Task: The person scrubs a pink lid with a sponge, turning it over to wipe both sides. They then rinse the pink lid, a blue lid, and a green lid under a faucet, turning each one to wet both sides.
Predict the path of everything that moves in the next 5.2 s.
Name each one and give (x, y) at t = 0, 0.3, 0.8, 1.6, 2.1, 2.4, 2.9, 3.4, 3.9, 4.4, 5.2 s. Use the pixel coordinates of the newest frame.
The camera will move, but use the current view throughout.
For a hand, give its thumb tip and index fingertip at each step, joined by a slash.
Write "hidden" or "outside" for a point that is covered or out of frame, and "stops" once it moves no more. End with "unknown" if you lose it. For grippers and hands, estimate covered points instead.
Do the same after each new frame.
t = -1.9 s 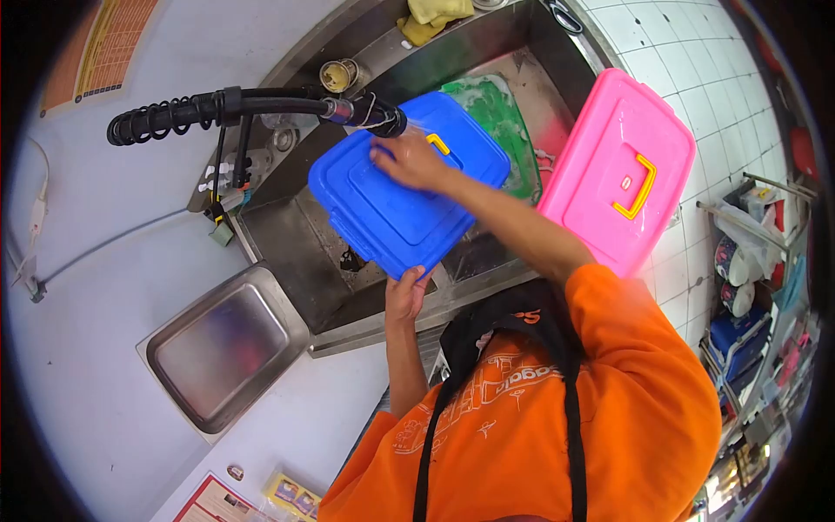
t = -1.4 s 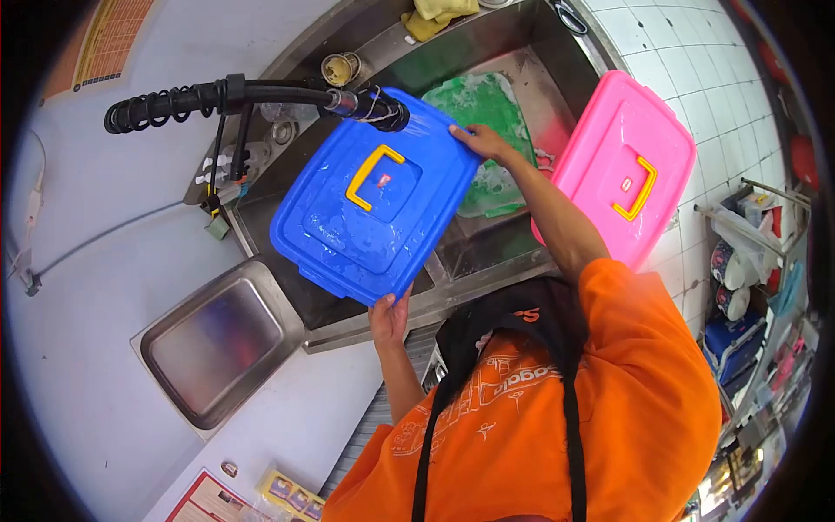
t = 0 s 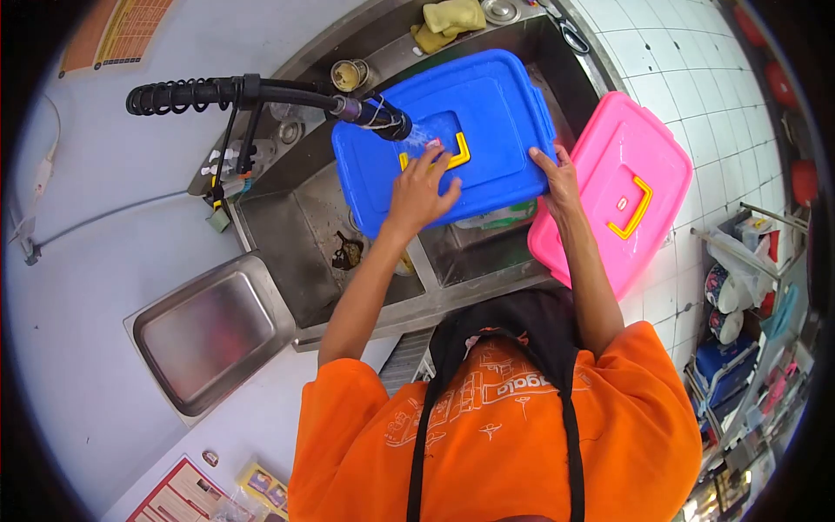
blue plastic lid with yellow handle: (444, 141) (414, 159) (410, 165) (370, 226) (330, 236) (351, 237) (307, 238) (372, 237) (379, 219) (367, 201) (379, 191)
left hand: (451, 177)/(448, 156) (444, 174)/(427, 166) (428, 165)/(422, 159) (388, 218)/(386, 217) (360, 239)/(359, 229) (379, 242)/(380, 234) (338, 241)/(329, 234) (398, 260)/(386, 243) (413, 290)/(416, 286) (426, 114)/(419, 101) (470, 192)/(468, 177)
right hand: (533, 145)/(538, 142) (506, 151)/(510, 143) (490, 119)/(493, 114) (425, 136)/(428, 133) (366, 153)/(378, 125) (389, 129)/(410, 125) (388, 155)/(391, 162) (425, 148)/(416, 153) (435, 135)/(435, 134) (439, 108)/(419, 118) (426, 99)/(416, 107)

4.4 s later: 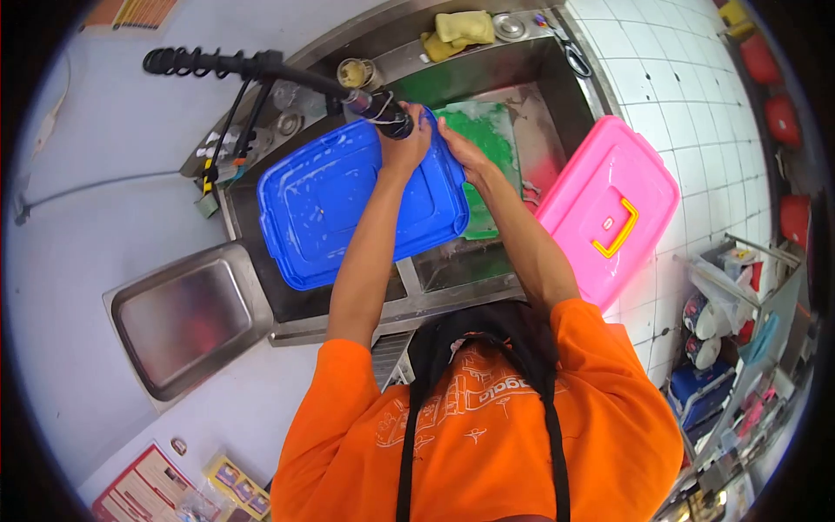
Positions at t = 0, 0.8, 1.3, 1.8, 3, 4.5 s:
blue plastic lid with yellow handle: (359, 198) (372, 191) (365, 190) (423, 160) (377, 214) (470, 181)
left hand: (426, 120)/(421, 106) (462, 199)/(462, 184) (274, 240)/(272, 243) (332, 202)/(348, 194) (426, 143)/(411, 124) (391, 136)/(389, 120)
right hand: (440, 114)/(419, 122) (429, 104)/(418, 112) (424, 100)/(412, 111) (497, 111)/(489, 105) (459, 152)/(440, 158) (590, 156)/(566, 147)

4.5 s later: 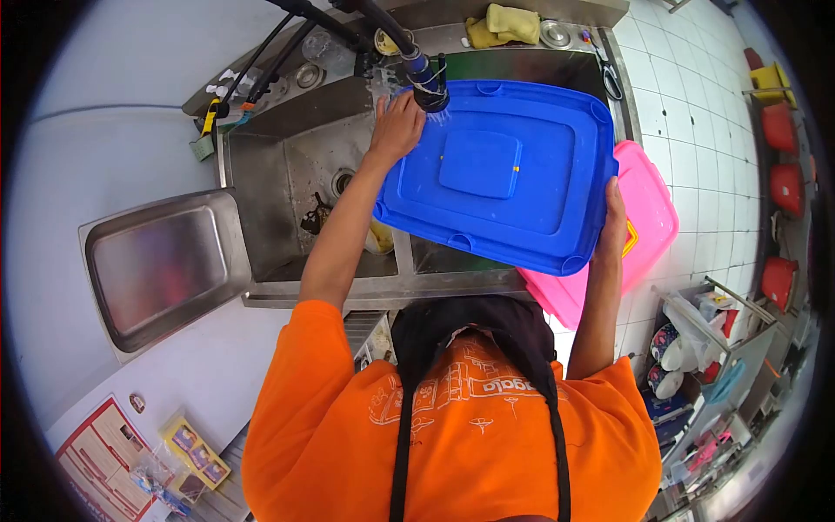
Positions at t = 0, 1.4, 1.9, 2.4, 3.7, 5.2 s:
blue plastic lid with yellow handle: (493, 171) (516, 133) (417, 128) (417, 153) (356, 170) hidden
left hand: (418, 109)/(420, 93) (408, 160)/(410, 141) (342, 169)/(338, 158) (367, 215)/(371, 206) (254, 166)/(252, 167) unknown
right hand: (617, 174)/(593, 160) (648, 156)/(626, 143) (537, 95)/(518, 95) (457, 201)/(468, 197) (477, 201)/(469, 175) unknown

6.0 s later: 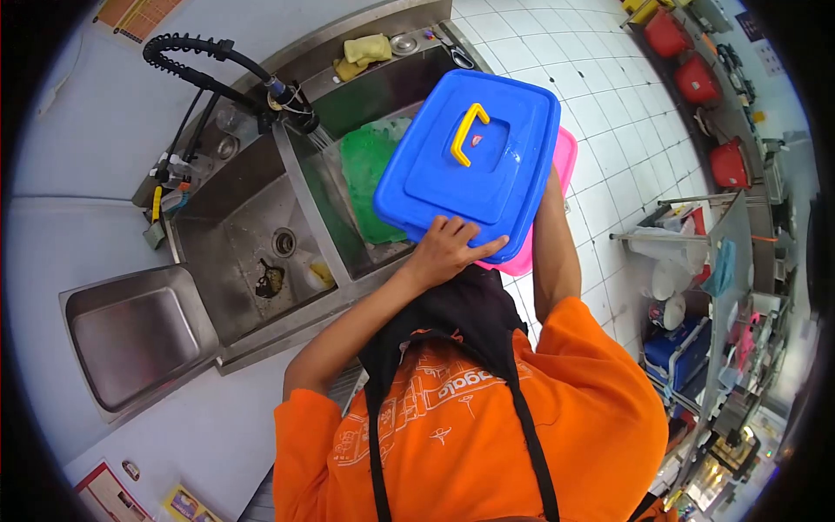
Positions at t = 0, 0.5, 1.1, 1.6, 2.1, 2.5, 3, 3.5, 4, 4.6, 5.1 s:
blue plastic lid with yellow handle: (470, 159) (496, 175) stops
green plastic lid with yellow handle: (369, 176) (369, 176) (369, 176) (385, 184) (381, 176) (358, 178) (342, 149) (353, 169) (363, 167) (363, 173) (370, 174)
black spring faucet sprayer: (295, 107) (295, 107) (295, 107) (295, 107) (295, 107) (295, 107) (295, 107) (295, 107) (293, 96) (293, 128) (299, 124)
left hand: (475, 245)/(506, 235) (500, 262)/(520, 249) (359, 204)/(360, 200) (320, 235)/(324, 233) (344, 143)/(348, 148) (320, 103)/(332, 107) (286, 154)/(291, 137) (321, 180)/(318, 159) (315, 142)/(331, 141) (308, 141)/(320, 141) (328, 150)/(332, 147)
right hand: (561, 142)/(536, 131) (550, 161)/(574, 157) (440, 84)/(444, 78) (417, 164)/(434, 164) (391, 157)/(401, 159) (333, 179)/(349, 168) (346, 149)/(356, 139) (332, 120)/(335, 111) (290, 103)/(291, 86) (291, 126)/(296, 117) (296, 125)/(298, 113)

